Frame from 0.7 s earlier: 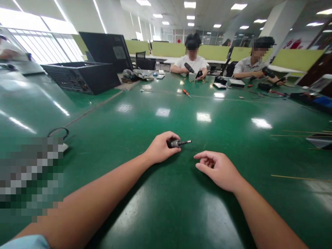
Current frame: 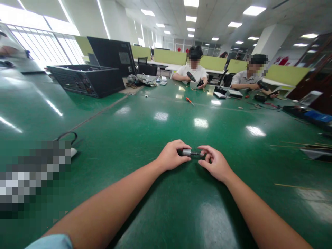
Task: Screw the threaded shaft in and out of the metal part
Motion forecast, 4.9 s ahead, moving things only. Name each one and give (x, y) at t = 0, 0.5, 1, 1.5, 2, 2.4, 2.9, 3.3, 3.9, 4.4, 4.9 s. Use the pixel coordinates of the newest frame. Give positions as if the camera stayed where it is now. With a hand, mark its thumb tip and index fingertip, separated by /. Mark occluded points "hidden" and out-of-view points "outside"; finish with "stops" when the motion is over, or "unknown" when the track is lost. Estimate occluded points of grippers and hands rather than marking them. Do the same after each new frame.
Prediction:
metal cylinder with black threaded shaft: (188, 153) (188, 153) (187, 154) (187, 153) (186, 153) (185, 153) (185, 151) (182, 147) (130, 169) (104, 181) (104, 181)
small metal nut: (195, 154) (194, 155) (194, 155) (196, 155) (198, 154) (199, 154) (200, 153) (212, 142) (206, 146) (203, 176) (159, 170)
left hand: (190, 159)/(192, 151) (189, 158)/(192, 150) (190, 160)/(192, 150) (188, 159)/(191, 150) (187, 158)/(190, 149) (187, 158)/(189, 149) (187, 158)/(189, 149) (187, 153)/(185, 146) (136, 173)/(136, 164) (162, 188)/(167, 171) (161, 176)/(163, 169)
right hand: (199, 162)/(198, 149) (193, 161)/(192, 155) (193, 156)/(193, 157) (195, 156)/(194, 157) (196, 155)/(196, 157) (197, 155)/(197, 158) (198, 154)/(198, 157) (212, 141)/(209, 147) (208, 143)/(207, 152) (206, 176)/(197, 178) (202, 173)/(189, 171)

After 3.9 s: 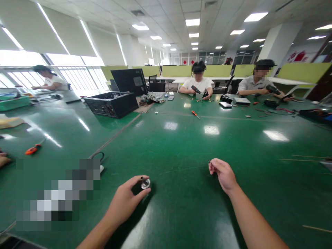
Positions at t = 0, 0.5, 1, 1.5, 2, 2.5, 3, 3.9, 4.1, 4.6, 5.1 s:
metal cylinder with black threaded shaft: (145, 183) (127, 194) (127, 194) (127, 194) (127, 194) (127, 194) (125, 196) (192, 165) stops
small metal nut: (210, 162) (206, 193) (167, 188) (109, 189) (117, 188) (118, 188) (153, 178) (199, 165) (200, 168) stops
left hand: (150, 187)/(150, 179) (170, 203)/(173, 188) (169, 192)/(170, 187) (117, 191)/(115, 187) (122, 193)/(120, 186) (124, 190)/(122, 187) (131, 202)/(130, 189) (195, 171)/(197, 163) (195, 171)/(198, 164) stops
right hand: (212, 160)/(211, 168) (208, 193)/(202, 194) (205, 190)/(194, 187) (203, 188)/(193, 183) (203, 188)/(193, 182) (202, 187)/(192, 181) (202, 187)/(192, 180) (200, 175)/(198, 162) (200, 173)/(198, 167) (199, 171)/(198, 169) (199, 171)/(199, 170)

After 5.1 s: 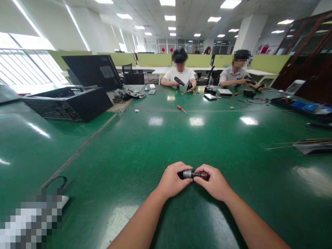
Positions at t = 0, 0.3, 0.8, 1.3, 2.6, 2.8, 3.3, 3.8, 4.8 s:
metal cylinder with black threaded shaft: (188, 174) (188, 174) (188, 174) (188, 174) (186, 172) (186, 172) (184, 169) (177, 165) outside
small metal nut: (196, 175) (196, 175) (196, 175) (197, 175) (200, 172) (201, 171) (207, 162) (208, 164) (201, 216)
left hand: (192, 180)/(194, 171) (192, 180)/(194, 171) (191, 179)/(194, 171) (191, 179)/(194, 171) (190, 178)/(192, 168) (190, 178)/(191, 168) (189, 175)/(188, 166) (184, 169)/(182, 162) (201, 232)/(206, 219)
right hand: (196, 178)/(195, 176) (196, 178)/(195, 177) (196, 180)/(196, 177) (196, 179)/(197, 177) (198, 174)/(198, 173) (199, 173)/(199, 172) (208, 161)/(206, 166) (210, 158)/(208, 171) (204, 224)/(199, 214)

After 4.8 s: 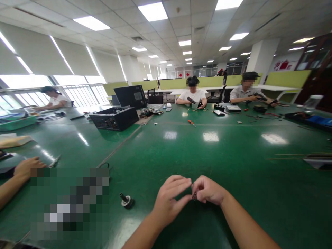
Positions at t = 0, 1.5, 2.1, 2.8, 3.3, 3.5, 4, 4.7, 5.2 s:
metal cylinder with black threaded shaft: (127, 201) (127, 201) (173, 173) (188, 170) stops
small metal nut: (194, 196) (120, 198) (159, 185) (195, 172) (195, 172) (196, 172) (197, 171) (198, 169) (199, 168)
left hand: (190, 198)/(192, 186) (128, 204)/(125, 193) (175, 177)/(176, 171) (192, 176)/(193, 169) (192, 176)/(194, 170) (192, 176)/(194, 170) (192, 176)/(194, 169) (192, 173)/(192, 168) (192, 172)/(192, 168)
right hand: (195, 199)/(193, 196) (193, 183)/(187, 181) (200, 174)/(198, 162) (195, 176)/(193, 172) (195, 174)/(194, 174) (195, 173)/(195, 174) (196, 173)/(196, 174) (198, 168)/(197, 172) (198, 167)/(197, 171)

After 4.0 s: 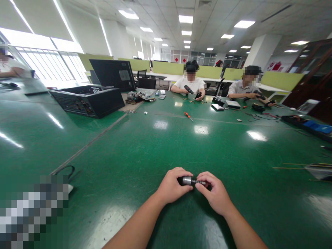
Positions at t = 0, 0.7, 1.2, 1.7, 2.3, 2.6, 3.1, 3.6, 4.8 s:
metal cylinder with black threaded shaft: (188, 181) (187, 179) (187, 179) (187, 178) (173, 169) (109, 208) outside stops
small metal nut: (198, 182) (200, 179) (202, 179) (211, 172) (208, 173) (206, 178) (204, 184) (204, 205) hidden
left hand: (192, 188)/(194, 179) (194, 186)/(193, 178) (193, 185)/(193, 178) (192, 182)/(192, 177) (181, 173)/(178, 165) (125, 210)/(117, 199) (97, 245)/(83, 220) (210, 214)/(213, 201) unknown
right hand: (197, 185)/(196, 185) (200, 179)/(199, 183) (201, 178)/(199, 181) (213, 169)/(208, 176) (211, 170)/(205, 178) (210, 173)/(205, 179) (206, 185)/(200, 186) (207, 209)/(198, 211) (199, 197)/(189, 190)

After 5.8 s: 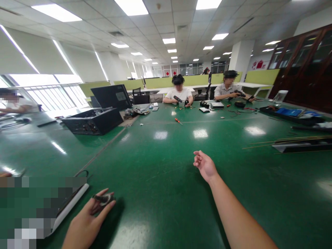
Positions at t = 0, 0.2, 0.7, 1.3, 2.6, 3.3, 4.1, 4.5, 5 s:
metal cylinder with black threaded shaft: (136, 182) (149, 172) (181, 164) (181, 161) stops
right hand: (198, 152)/(193, 154) (194, 158)/(192, 154) (184, 169)/(184, 161) (185, 163)/(185, 163) stops

